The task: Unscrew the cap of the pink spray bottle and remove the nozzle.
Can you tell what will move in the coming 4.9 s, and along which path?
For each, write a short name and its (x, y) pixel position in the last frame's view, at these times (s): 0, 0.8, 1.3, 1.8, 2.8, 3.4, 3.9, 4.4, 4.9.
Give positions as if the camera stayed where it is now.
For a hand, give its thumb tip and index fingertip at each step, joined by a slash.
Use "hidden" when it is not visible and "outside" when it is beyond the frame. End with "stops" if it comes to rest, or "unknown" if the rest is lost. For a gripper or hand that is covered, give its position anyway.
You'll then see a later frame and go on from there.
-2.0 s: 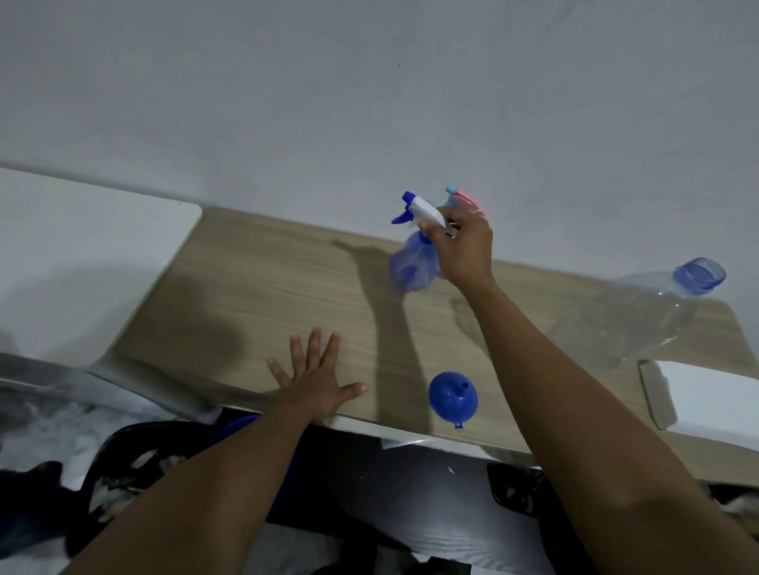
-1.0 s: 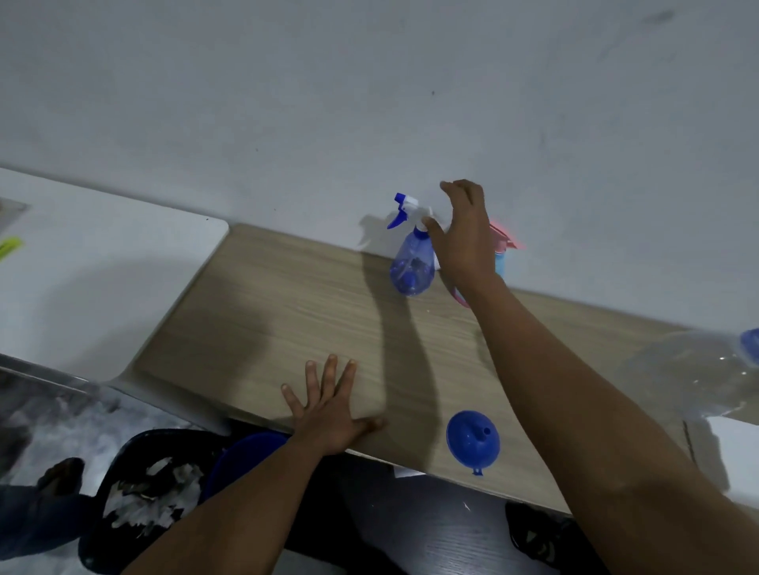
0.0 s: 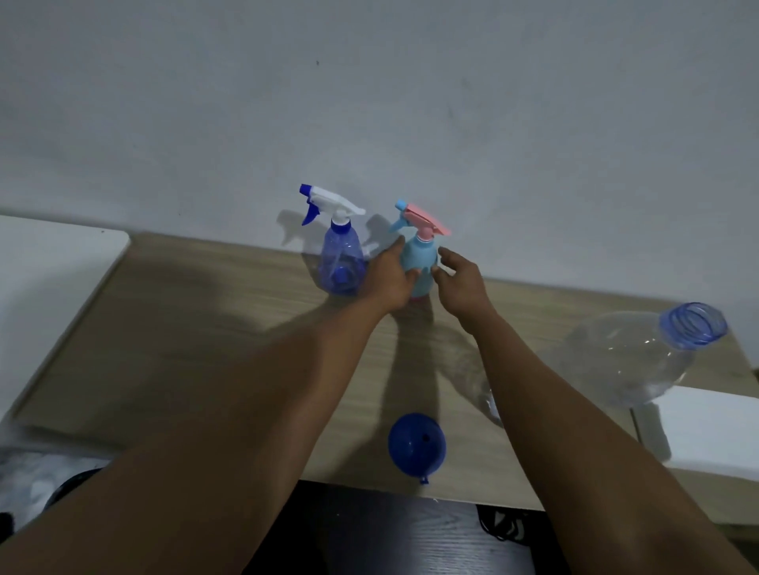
light blue spray bottle body with pink base: (419, 264) (383, 379) (338, 501) (326, 495) (330, 502) (331, 497) (333, 492) (328, 494) (328, 488)
pink spray nozzle with light blue trigger: (422, 221) (386, 309) (349, 405) (346, 413) (346, 409) (346, 407) (347, 406) (347, 401) (342, 400)
left hand: (418, 267)/(401, 237) (390, 354)/(375, 317) (354, 439)/(343, 400) (353, 437)/(351, 395) (353, 435)/(352, 397) (351, 437)/(348, 394) (349, 437)/(346, 389) (350, 435)/(349, 394) (351, 434)/(346, 387)
right hand: (438, 269)/(440, 249) (407, 368)/(404, 332) (377, 453)/(375, 415) (344, 419)/(361, 394) (335, 424)/(357, 396) (346, 425)/(354, 392) (330, 428)/(358, 399) (346, 417)/(352, 394) (342, 422)/(352, 391)

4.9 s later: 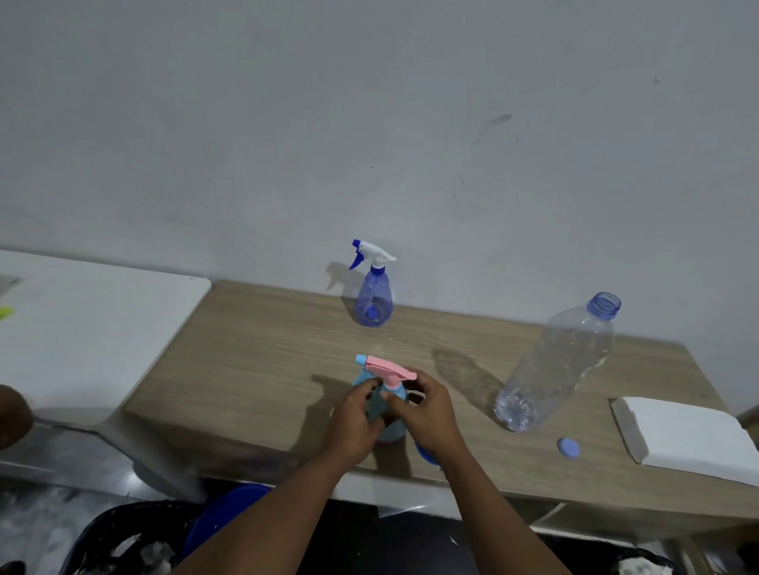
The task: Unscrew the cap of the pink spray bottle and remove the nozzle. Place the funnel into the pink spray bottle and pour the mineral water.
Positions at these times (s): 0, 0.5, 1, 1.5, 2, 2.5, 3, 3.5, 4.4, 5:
pink spray nozzle with light blue trigger: (388, 370) (387, 365) (464, 266) (462, 370) (455, 381) stops
blue plastic funnel: (427, 452) (427, 452) (427, 452) (427, 452) (427, 452) (445, 438) (445, 424) (430, 395) (401, 367) (413, 377)
right hand: (385, 393)/(392, 373) (388, 385)/(391, 373) (463, 288)/(473, 290) (473, 385)/(468, 397) (466, 391)/(465, 397) (440, 444)/(453, 410) (428, 437)/(449, 408) (421, 402)/(439, 380) (372, 388)/(402, 329) (411, 373)/(435, 346)

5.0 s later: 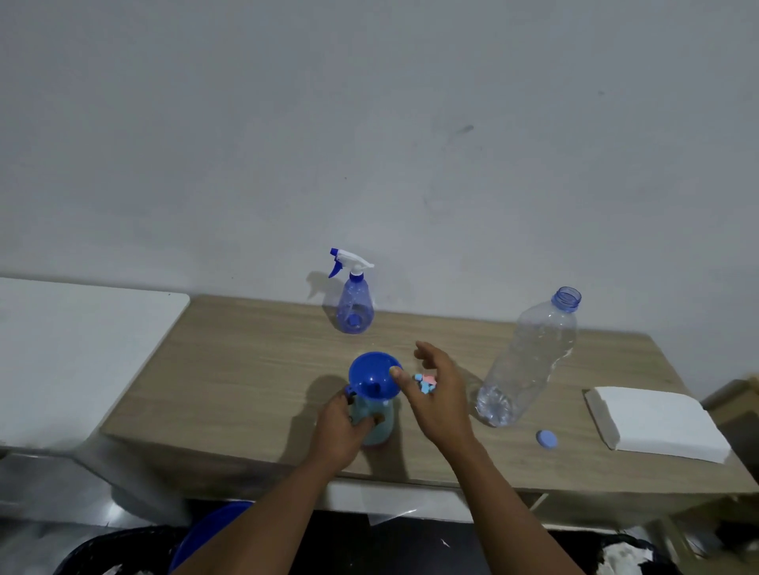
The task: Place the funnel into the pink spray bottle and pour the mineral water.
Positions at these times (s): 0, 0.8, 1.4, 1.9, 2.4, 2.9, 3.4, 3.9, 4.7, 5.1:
light blue spray bottle body with pink base: (375, 418) (402, 421) (404, 428) stops
blue plastic funnel: (375, 376) (375, 376) (408, 380) (412, 381) (412, 381) (410, 381) (411, 381) (411, 382) (411, 383) (412, 377)
large clear plastic water bottle: (529, 358) (528, 357) (517, 388) (550, 387) (556, 369) (549, 384) (520, 380) (530, 372) stops
left hand: (379, 417)/(368, 393) (410, 421)/(395, 396) (427, 411)/(394, 359) (429, 410)/(402, 365) (430, 408)/(402, 364) (429, 410)/(402, 364) (430, 411)/(401, 364) (430, 411)/(399, 362) (420, 415)/(389, 356) (412, 419)/(376, 357)
right hand: (390, 373)/(414, 346) (518, 347)/(558, 329) (478, 402)/(489, 347) (489, 397)/(479, 343) (493, 390)/(473, 338) (489, 394)/(481, 343) (512, 372)/(551, 338) (524, 367)/(588, 328) (398, 420)/(433, 353) (398, 408)/(432, 349)

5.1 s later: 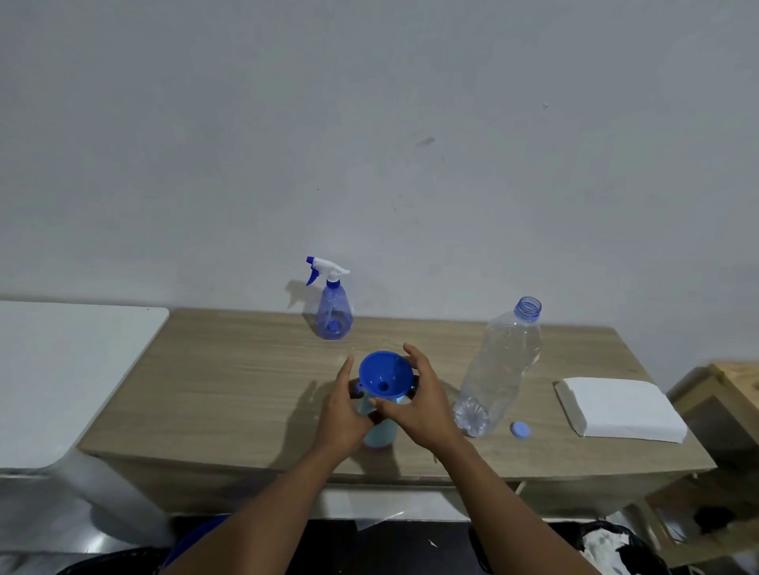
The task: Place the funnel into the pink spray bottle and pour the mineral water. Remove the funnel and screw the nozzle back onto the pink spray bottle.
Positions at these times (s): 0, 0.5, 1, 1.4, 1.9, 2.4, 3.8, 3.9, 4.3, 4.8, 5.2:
light blue spray bottle body with pink base: (378, 426) (379, 423) (369, 411) (362, 408) (361, 405) (362, 403) (357, 410) stops
pink spray nozzle with light blue trigger: (417, 384) (417, 384) (417, 384) (417, 384) (417, 384) (407, 382) (363, 364) (366, 365) (360, 376) (363, 367) (365, 368)
blue plastic funnel: (385, 375) (381, 370) (420, 391) (398, 418) (391, 418) (384, 428) stops
left hand: (387, 415)/(351, 359) (383, 409)/(376, 396) (372, 406)/(366, 386) (365, 401)/(357, 381) (365, 400)/(358, 381) (365, 399)/(359, 378) (359, 402)/(354, 382) (356, 407)/(354, 381) (356, 409)/(349, 385) (354, 411)/(354, 380) (357, 410)/(353, 386)
right hand: (371, 405)/(403, 347) (371, 399)/(402, 346) (409, 414)/(442, 378) (397, 454)/(401, 394) (381, 441)/(397, 390) (410, 393)/(422, 382) (358, 378)/(362, 369) (357, 380)/(361, 373) (351, 387)/(362, 374) (346, 392)/(362, 373) (357, 391)/(357, 378)

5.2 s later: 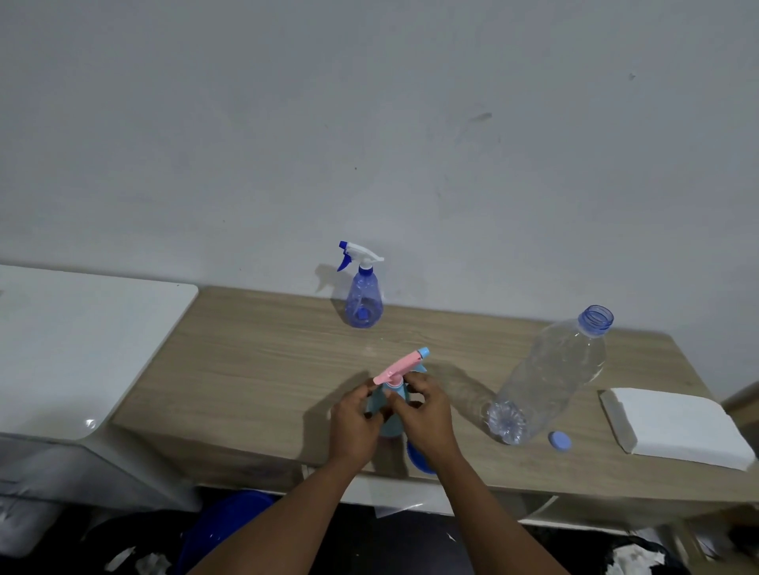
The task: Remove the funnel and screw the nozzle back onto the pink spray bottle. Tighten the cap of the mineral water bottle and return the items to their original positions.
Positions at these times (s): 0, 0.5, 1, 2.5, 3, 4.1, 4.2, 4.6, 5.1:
light blue spray bottle body with pink base: (387, 413) (385, 411) (383, 413) (477, 502) (474, 439) (407, 307) stops
pink spray nozzle with light blue trigger: (400, 368) (400, 367) (401, 368) (479, 410) (479, 348) (408, 263) (408, 263) (412, 268) (412, 268)
left hand: (387, 410)/(384, 384) (383, 408)/(384, 382) (393, 409)/(387, 382) (372, 461)/(332, 404) (390, 465)/(335, 392) (386, 457)/(334, 385) (386, 457)/(335, 384) (387, 463)/(334, 384) (423, 406)/(395, 360)
right hand: (390, 391)/(390, 377) (387, 384)/(396, 378) (385, 385)/(392, 376) (466, 397)/(459, 438) (471, 339)/(478, 355) (409, 273)/(413, 270) (408, 275)/(418, 266) (435, 344)/(440, 337) (544, 449)/(540, 448)

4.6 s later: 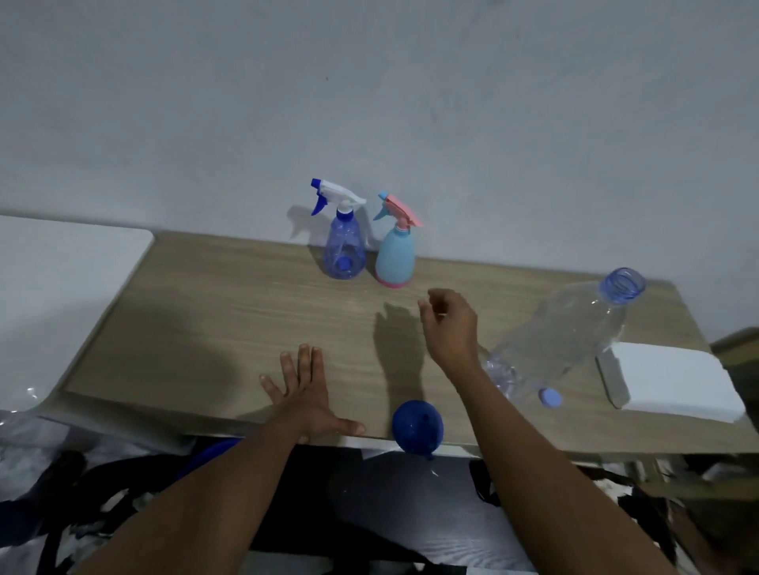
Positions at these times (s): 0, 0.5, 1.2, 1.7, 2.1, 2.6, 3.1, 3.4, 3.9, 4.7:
large clear plastic water bottle: (562, 336) (562, 336) (591, 347) (588, 348) (591, 351) (591, 348) (590, 346) (587, 344) (588, 345) (562, 333)
small blue bottle cap: (550, 397) (556, 398) (638, 283) (626, 275) (626, 275) (628, 275) (624, 274) (629, 275) (624, 271) (569, 264)
left hand: (369, 431)/(312, 346) (410, 372)/(379, 320) (628, 357)/(578, 281) (628, 354)/(570, 280) (625, 355)/(581, 284) (621, 352)/(583, 286) (625, 351)/(577, 282) (627, 351)/(574, 281) (622, 351)/(576, 282) (479, 456)/(415, 400)
right hand: (424, 303)/(430, 294) (536, 412)/(532, 410) (656, 294)/(654, 277) (652, 282)/(628, 253) (656, 285)/(629, 258) (633, 296)/(641, 258) (634, 287)/(628, 256) (634, 281)/(630, 250) (635, 281)/(623, 253) (539, 391)/(572, 336)

